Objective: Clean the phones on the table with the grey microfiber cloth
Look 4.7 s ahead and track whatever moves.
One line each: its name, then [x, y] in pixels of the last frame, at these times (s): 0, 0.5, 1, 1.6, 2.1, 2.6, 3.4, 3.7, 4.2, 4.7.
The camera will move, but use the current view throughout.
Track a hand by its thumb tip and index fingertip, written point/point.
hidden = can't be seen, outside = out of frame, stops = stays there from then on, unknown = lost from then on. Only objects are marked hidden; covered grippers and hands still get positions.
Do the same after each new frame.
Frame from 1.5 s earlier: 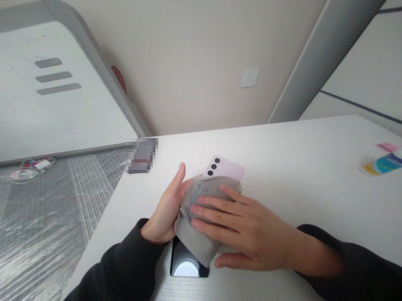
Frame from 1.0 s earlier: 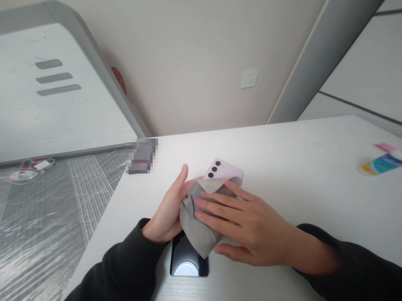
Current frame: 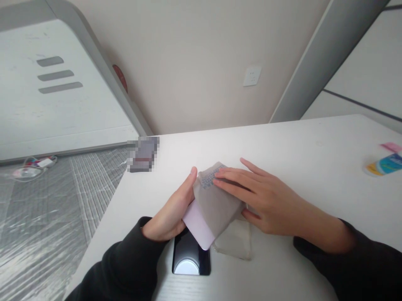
lilac smartphone: [211, 211] [213, 225] [212, 224] [212, 226] [222, 227] [219, 190] [222, 178] [223, 183] [209, 201] [217, 190]
grey microfiber cloth: [217, 199] [227, 208] [226, 208] [226, 210] [227, 207] [212, 211] [221, 190] [222, 185] [232, 199] [216, 213]
left hand: [198, 167]/[225, 173] [208, 173]/[234, 184] [209, 177]/[233, 186] [210, 173]/[236, 181] [209, 170]/[236, 178] [202, 167]/[226, 181] [208, 182]/[220, 173] [187, 165]/[232, 170] [210, 183]/[228, 182] [204, 178]/[217, 170]
right hand: [238, 199]/[214, 183] [239, 189]/[228, 190] [235, 187]/[225, 189] [236, 191]/[223, 192] [232, 194]/[220, 195] [216, 235]/[196, 231] [236, 206]/[205, 186] [236, 210]/[204, 186] [242, 213]/[221, 179] [216, 271]/[200, 205]

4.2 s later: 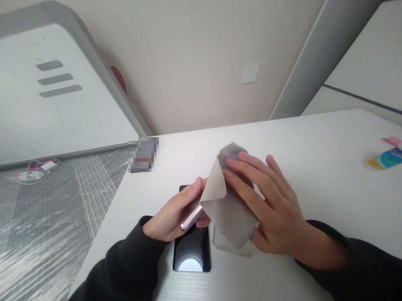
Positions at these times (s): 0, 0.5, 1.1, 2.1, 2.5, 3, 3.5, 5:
lilac smartphone: [207, 199] [215, 188] [215, 191] [213, 183] [221, 190] [213, 180] [212, 215] hidden
grey microfiber cloth: [230, 196] [215, 210] [215, 211] [211, 198] [217, 199] [207, 223] [220, 197] [251, 174]
left hand: [208, 181]/[226, 180] [201, 176]/[215, 168] [199, 162]/[224, 163] [186, 156]/[213, 153] [190, 162]/[233, 171] [177, 156]/[217, 159] [200, 169]/[239, 174] unknown
right hand: [240, 210]/[218, 176] [215, 267]/[199, 203] [212, 274]/[200, 194] [205, 272]/[197, 190] [203, 289]/[192, 201] outside/[183, 218] [212, 247]/[208, 179] [269, 273]/[237, 170]

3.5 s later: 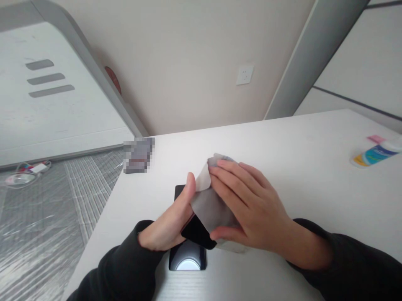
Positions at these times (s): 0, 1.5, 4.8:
grey microfiber cloth: [215, 196] [241, 171] hidden
right hand: [207, 245]/[203, 179] [257, 265]/[229, 169] unknown

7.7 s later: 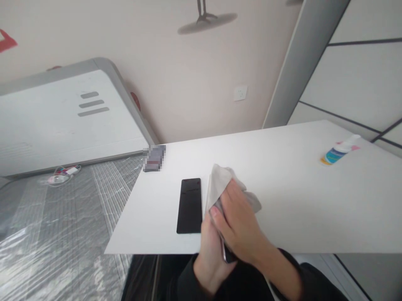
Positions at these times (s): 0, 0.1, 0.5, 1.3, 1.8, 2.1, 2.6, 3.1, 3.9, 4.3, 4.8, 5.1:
lilac smartphone: hidden hidden [215, 200] [211, 202] [230, 203] [236, 205] [227, 208] [227, 208] [227, 195] [225, 189] [222, 189] [221, 193]
grey microfiber cloth: [227, 189] [208, 220] [216, 223] [285, 179] stops
clear phone case: [228, 185] [228, 185] [228, 185] [228, 185] [228, 185] [228, 185] [208, 194] [218, 198] [221, 188] [215, 186] [210, 188] [214, 193]
right hand: [209, 223]/[208, 184] [205, 232]/[204, 189] [219, 250]/[200, 235] [203, 234]/[221, 187] [227, 240]/[227, 196] [235, 230]/[234, 199] [223, 232]/[225, 203] [223, 233]/[224, 204] [231, 219]/[235, 193] [233, 212]/[235, 198] [215, 213]/[226, 198] [224, 213]/[225, 199]

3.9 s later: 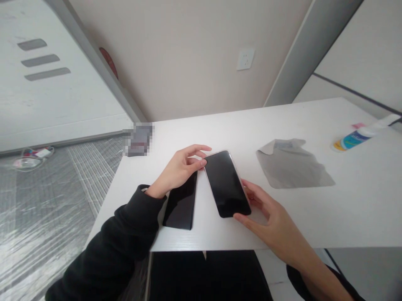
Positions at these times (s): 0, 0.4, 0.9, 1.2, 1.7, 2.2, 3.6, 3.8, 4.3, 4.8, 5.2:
lilac smartphone: [227, 184] [226, 179] [221, 179] [220, 183] [219, 198] [214, 195] stops
grey microfiber cloth: [293, 165] [293, 165] [293, 165] [293, 165] [293, 165] [293, 165] [220, 207] [213, 198] [255, 230] [292, 218] [294, 209]
clear phone case: [227, 184] [223, 180] [216, 181] [217, 184] [218, 198] [214, 194] stops
left hand: [209, 162]/[212, 152] [206, 159]/[211, 149] [200, 158]/[208, 147] [203, 160]/[211, 154] [210, 170]/[214, 169] [201, 154]/[201, 154] [216, 227]/[211, 163] [215, 226]/[208, 161] [227, 252]/[228, 179] [271, 198]/[261, 194] [273, 195]/[273, 171]
right hand: [231, 211]/[235, 180] [235, 206]/[236, 187] [214, 207]/[225, 187] [223, 206]/[224, 188] [217, 227]/[227, 186] [234, 205]/[234, 180] [217, 230]/[199, 196] [217, 235]/[203, 190] [254, 233]/[241, 225] [311, 198]/[281, 205] [317, 202]/[306, 204]

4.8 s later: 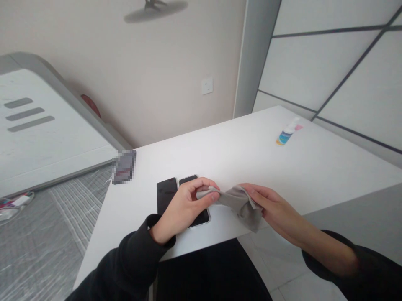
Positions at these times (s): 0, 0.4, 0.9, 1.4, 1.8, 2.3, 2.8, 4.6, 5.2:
grey microfiber cloth: [239, 205] [242, 197] [253, 171] [243, 193] stops
small white and blue spray bottle: [287, 132] [287, 132] [287, 132] [287, 132] [287, 132] [287, 132] [277, 181] [290, 142] [290, 142]
left hand: [221, 193]/[219, 192] [225, 191]/[226, 173] [224, 187]/[230, 188] [241, 213]/[228, 175] [240, 212]/[223, 174] [257, 212]/[256, 181] [186, 172]/[182, 150] [164, 195]/[170, 183] [171, 193]/[159, 184]
right hand: [244, 187]/[239, 198] [251, 189]/[253, 193] [280, 170]/[273, 174] [243, 195]/[235, 171] [250, 212]/[236, 181] [285, 131]/[295, 118] [270, 164]/[253, 159] unknown

